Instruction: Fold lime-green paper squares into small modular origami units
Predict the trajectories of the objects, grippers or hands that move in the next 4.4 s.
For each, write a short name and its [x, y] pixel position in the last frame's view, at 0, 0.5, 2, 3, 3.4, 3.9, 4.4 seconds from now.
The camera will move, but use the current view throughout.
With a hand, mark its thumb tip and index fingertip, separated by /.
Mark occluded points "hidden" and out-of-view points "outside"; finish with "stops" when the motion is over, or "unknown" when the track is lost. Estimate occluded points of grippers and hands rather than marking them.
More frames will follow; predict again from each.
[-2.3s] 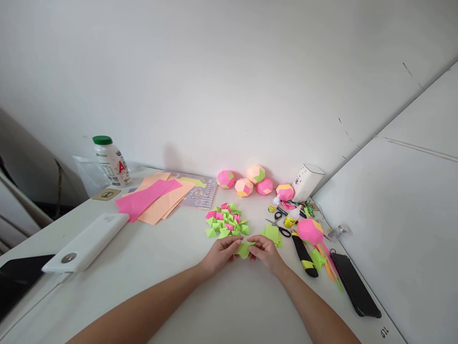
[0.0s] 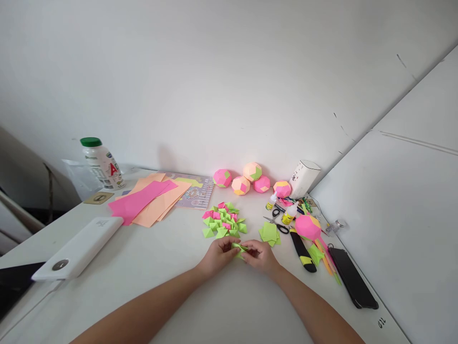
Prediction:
lime-green origami paper: [240, 249] [240, 254] [240, 256] [240, 258] [239, 259] [240, 260] [239, 256]
left hand: [241, 248]/[241, 244] [241, 249]/[239, 253] [240, 249]/[240, 253] [241, 250]/[238, 255] [240, 251]/[236, 255] [242, 252]/[237, 257] [242, 247]/[234, 253]
right hand: [242, 255]/[240, 247] [243, 252]/[240, 249] [243, 250]/[241, 252] [243, 252]/[243, 257] [243, 255]/[244, 258] [245, 257]/[246, 261] [243, 253]/[245, 253]

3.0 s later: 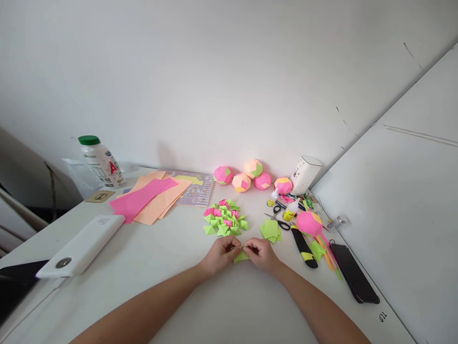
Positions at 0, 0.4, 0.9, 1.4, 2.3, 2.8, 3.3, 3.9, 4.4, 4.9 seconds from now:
left hand: [242, 246]/[240, 252] [241, 247]/[238, 252] [244, 249]/[238, 254] [243, 243]/[236, 249] [243, 245]/[238, 252] [243, 247]/[249, 252] [242, 247]/[249, 246] [243, 246]/[249, 248] [243, 246]/[245, 253] [243, 246]/[237, 252]

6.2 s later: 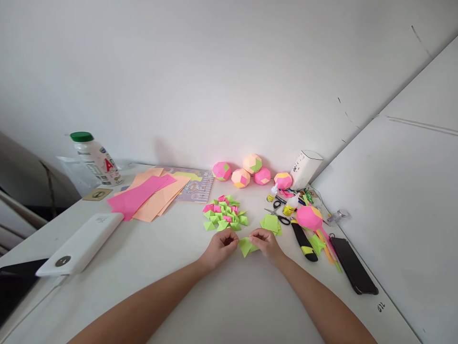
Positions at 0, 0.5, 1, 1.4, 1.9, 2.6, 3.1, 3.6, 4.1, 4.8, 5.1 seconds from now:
lime-green origami paper: [247, 247] [245, 250] [245, 250] [247, 247] [247, 247] [243, 234] [241, 242] stops
left hand: [238, 242]/[234, 245] [242, 242]/[239, 246] [238, 245]/[236, 248] [239, 243]/[236, 246] [240, 242]/[235, 247] [240, 235]/[235, 239] [243, 242]/[240, 237] stops
right hand: [250, 238]/[251, 242] [247, 242]/[248, 246] [248, 240]/[250, 245] [250, 237]/[253, 241] [250, 237]/[252, 242] [248, 237]/[245, 232] [247, 240]/[244, 235] [246, 242]/[243, 239] stops

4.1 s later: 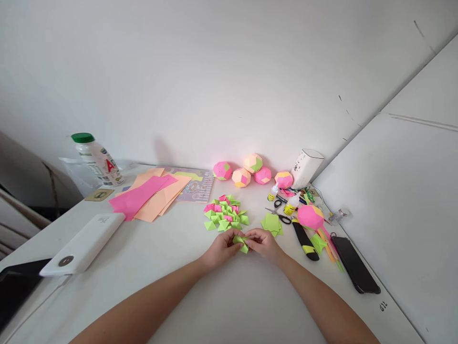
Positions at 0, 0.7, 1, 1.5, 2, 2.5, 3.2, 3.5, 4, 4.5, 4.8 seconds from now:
lime-green origami paper: [242, 244] [241, 243] [240, 241] [239, 240] [240, 241] [241, 242] [242, 248] [244, 250] [242, 241] [240, 234] [240, 235]
left hand: [245, 244]/[243, 239] [245, 243]/[244, 239] [243, 242]/[243, 236] [243, 240]/[241, 242] [245, 242]/[241, 246] [245, 241]/[241, 246] [245, 244]/[240, 250] [246, 244]/[233, 252] [239, 233]/[236, 255] [239, 232]/[238, 243] [238, 232]/[237, 243]
right hand: [246, 241]/[244, 238] [245, 242]/[243, 238] [246, 242]/[242, 238] [245, 244]/[242, 240] [245, 243]/[243, 243] [246, 243]/[243, 246] [244, 246]/[245, 254] [246, 247]/[248, 256] [247, 241]/[247, 249] [245, 245]/[243, 237] [245, 244]/[244, 237]

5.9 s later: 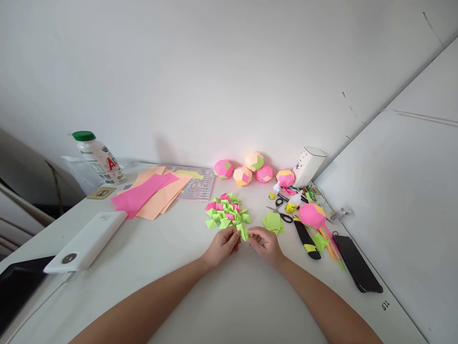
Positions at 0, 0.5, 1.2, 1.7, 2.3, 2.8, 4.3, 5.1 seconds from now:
lime-green origami paper: [243, 233] [242, 240] [242, 243] [242, 243] [243, 239] [246, 240] [249, 238] [246, 235]
left hand: [240, 231]/[238, 242] [242, 230]/[241, 244] [242, 231]/[239, 241] [244, 234]/[241, 244] [245, 241]/[250, 245] [244, 245]/[247, 247] [247, 243]/[241, 248] [245, 237]/[238, 245]
right hand: [248, 240]/[247, 235] [246, 242]/[246, 240] [250, 246]/[241, 242] [248, 246]/[240, 248] [246, 239]/[248, 241] stops

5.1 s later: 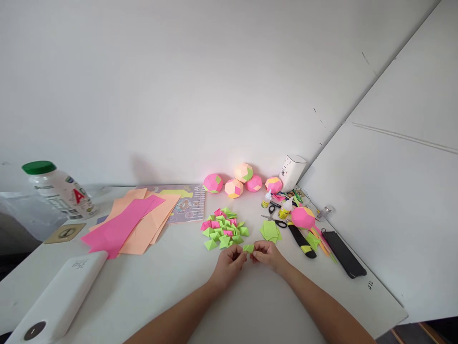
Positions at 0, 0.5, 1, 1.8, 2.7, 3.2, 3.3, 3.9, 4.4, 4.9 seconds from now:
left hand: [249, 251]/[242, 261] [250, 252]/[245, 263] [246, 250]/[251, 254] unknown
right hand: [252, 254]/[252, 257] [254, 253]/[256, 251] [254, 259]/[251, 264] [251, 256]/[252, 258] [252, 261]/[254, 261] [252, 253]/[253, 260] [253, 251]/[254, 258] [250, 264]/[253, 259] [251, 261]/[247, 259] [252, 259]/[246, 260]

